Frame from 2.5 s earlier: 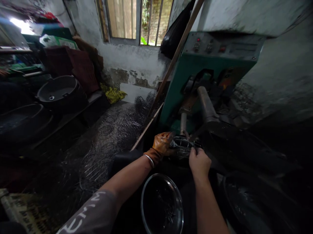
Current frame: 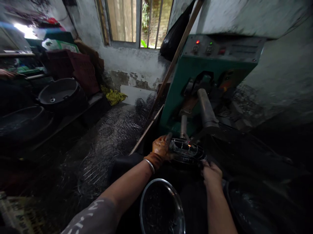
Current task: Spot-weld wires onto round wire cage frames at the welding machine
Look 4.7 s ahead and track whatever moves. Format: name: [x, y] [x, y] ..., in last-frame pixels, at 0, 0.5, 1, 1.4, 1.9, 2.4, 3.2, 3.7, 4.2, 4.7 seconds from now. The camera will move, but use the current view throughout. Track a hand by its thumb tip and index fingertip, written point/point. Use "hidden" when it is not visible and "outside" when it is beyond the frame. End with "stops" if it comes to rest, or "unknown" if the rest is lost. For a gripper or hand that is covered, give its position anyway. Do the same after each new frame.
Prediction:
left hand: [178, 156]/[173, 134] [179, 155]/[177, 137] [170, 154]/[165, 138] [171, 152]/[167, 139] [175, 153]/[173, 137] [179, 153]/[177, 137] [168, 156]/[161, 141] [171, 152]/[167, 141] [176, 153]/[173, 136] [180, 154]/[177, 137]
right hand: [203, 161]/[202, 162] [201, 160]/[204, 164] [200, 159]/[200, 164] [186, 151]/[186, 152] [194, 153]/[193, 156] [197, 155]/[196, 156] [200, 156]/[200, 157] [186, 149]/[187, 151] [195, 151]/[195, 153] [200, 153]/[200, 155]

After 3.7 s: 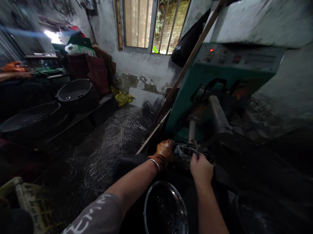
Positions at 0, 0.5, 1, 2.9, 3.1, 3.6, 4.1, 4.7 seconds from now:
round wire cage frame: [191, 156] [192, 155] [195, 156] [196, 159] [196, 158] [198, 159] [190, 156] [192, 156]
left hand: [178, 156]/[173, 144] [183, 157]/[181, 140] [187, 158]/[185, 141] [184, 158]/[181, 143] [185, 159]/[184, 145] [185, 160]/[185, 140] [173, 159]/[169, 141] [182, 159]/[180, 143]
right hand: [193, 154]/[195, 156] [203, 157]/[203, 159] [208, 159]/[207, 162] unknown

